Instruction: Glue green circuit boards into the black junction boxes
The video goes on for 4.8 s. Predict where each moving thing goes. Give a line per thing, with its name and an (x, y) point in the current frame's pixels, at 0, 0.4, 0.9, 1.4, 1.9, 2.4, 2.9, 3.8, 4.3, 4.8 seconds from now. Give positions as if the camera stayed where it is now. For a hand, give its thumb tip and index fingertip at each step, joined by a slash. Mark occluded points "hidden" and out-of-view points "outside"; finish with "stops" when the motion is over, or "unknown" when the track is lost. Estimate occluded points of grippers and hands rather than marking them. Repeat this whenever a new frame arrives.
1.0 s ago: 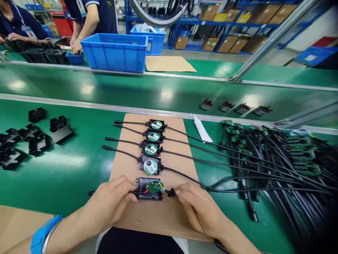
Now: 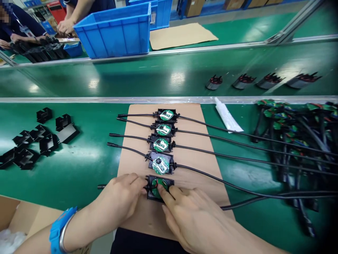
black junction box with cabled green board: (160, 188) (159, 188) (155, 188) (152, 188) (164, 192) (164, 191) (164, 188) (160, 195) stops
black junction box with cabled green board: (161, 164) (161, 164) (161, 164) (161, 164) (161, 164) (161, 164) (161, 164) (157, 171) (156, 170) (154, 165)
left hand: (140, 188)/(149, 186) (133, 188)/(142, 188) unknown

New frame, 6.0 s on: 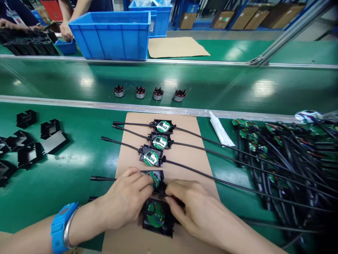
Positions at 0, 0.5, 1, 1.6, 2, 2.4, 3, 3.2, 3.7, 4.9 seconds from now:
black junction box with cabled green board: (152, 157) (152, 157) (152, 156) (151, 162) (151, 162) (151, 162) (154, 162) (153, 163) (154, 162) (149, 168)
left hand: (148, 195)/(154, 194) (148, 201)/(161, 185) (130, 158)/(141, 152) (133, 158)/(137, 160) (135, 156)/(138, 159) (133, 160)/(140, 160) (147, 169)/(151, 171) (146, 168)/(153, 172) (145, 174)/(152, 172) (149, 139)/(148, 142)
right hand: (172, 196)/(173, 204) (172, 187)/(172, 196) (171, 164)/(169, 163) (174, 175)/(167, 180) (159, 174)/(153, 169) (157, 174)/(151, 168) (170, 176)/(165, 174) (168, 170)/(165, 175) (170, 173)/(163, 175) (182, 146)/(179, 151)

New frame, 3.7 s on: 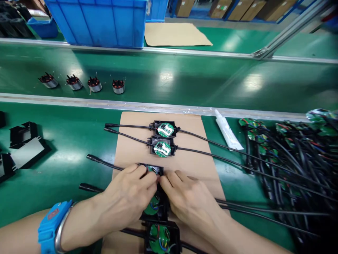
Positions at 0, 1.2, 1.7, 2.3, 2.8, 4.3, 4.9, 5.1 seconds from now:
black junction box with cabled green board: (154, 173) (149, 180) stops
black junction box with cabled green board: (162, 147) (163, 150) (160, 146) (161, 149) (164, 151) (161, 150) (154, 158) (154, 158)
left hand: (144, 190)/(152, 186) (148, 147)/(147, 150) (146, 146)/(146, 148) (141, 152)/(153, 145) (152, 155)/(158, 153) (150, 162)/(165, 155) (147, 127)/(148, 128) (148, 130)/(148, 131)
right hand: (173, 186)/(165, 189) (188, 156)/(183, 161) (173, 154)/(164, 152) (171, 159)/(165, 158) (182, 163)/(174, 155) (179, 147)/(178, 144) (192, 136)/(186, 139) (185, 132)/(181, 135)

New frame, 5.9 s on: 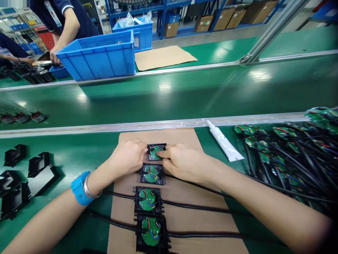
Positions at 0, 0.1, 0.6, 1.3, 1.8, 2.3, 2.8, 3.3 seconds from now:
black junction box with cabled green board: (157, 152) (157, 152) (155, 154) (160, 155) (162, 153) (163, 154) (161, 155) (156, 160)
left hand: (144, 148)/(145, 152) (144, 149)/(144, 154) (143, 154)/(139, 159) (149, 157)/(155, 153) (155, 159)/(159, 159) (155, 161)/(164, 155) (151, 166)/(162, 158) (112, 242)/(114, 234)
right hand: (166, 158)/(160, 159) (166, 158)/(160, 160) (165, 160)/(158, 160) (177, 165)/(168, 159) (173, 150)/(174, 156) (173, 152)/(171, 153) (174, 160)/(169, 157) (199, 246)/(181, 213)

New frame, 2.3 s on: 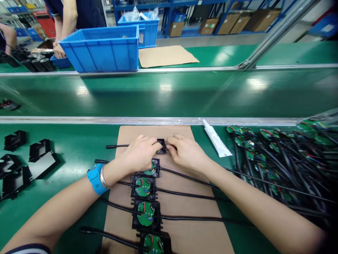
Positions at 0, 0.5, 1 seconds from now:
black junction box with cabled green board: (155, 244) (155, 244) outside
black junction box with cabled green board: (161, 146) (158, 146) (154, 150)
left hand: (152, 153)/(161, 148) (149, 156)/(159, 149) (110, 218)/(112, 213)
right hand: (170, 145)/(168, 147) (171, 152)/(166, 150) (187, 224)/(173, 197)

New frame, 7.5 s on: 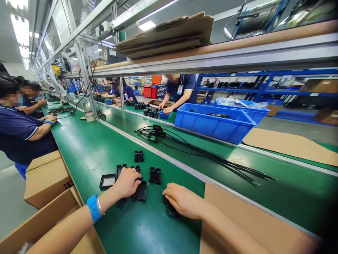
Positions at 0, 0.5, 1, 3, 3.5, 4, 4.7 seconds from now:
empty black junction box: (170, 205) (172, 205) (179, 225) hidden hidden hidden hidden
empty black junction box: (155, 176) (161, 184) (169, 203) hidden hidden hidden hidden
empty black junction box: (140, 191) (140, 191) (150, 193) hidden hidden hidden hidden
left hand: (140, 181)/(141, 180) (135, 182)/(139, 175) (154, 187)/(153, 179) outside/(267, 250) unknown
right hand: (168, 195)/(164, 199) (165, 188)/(165, 191) (179, 214)/(176, 220) unknown

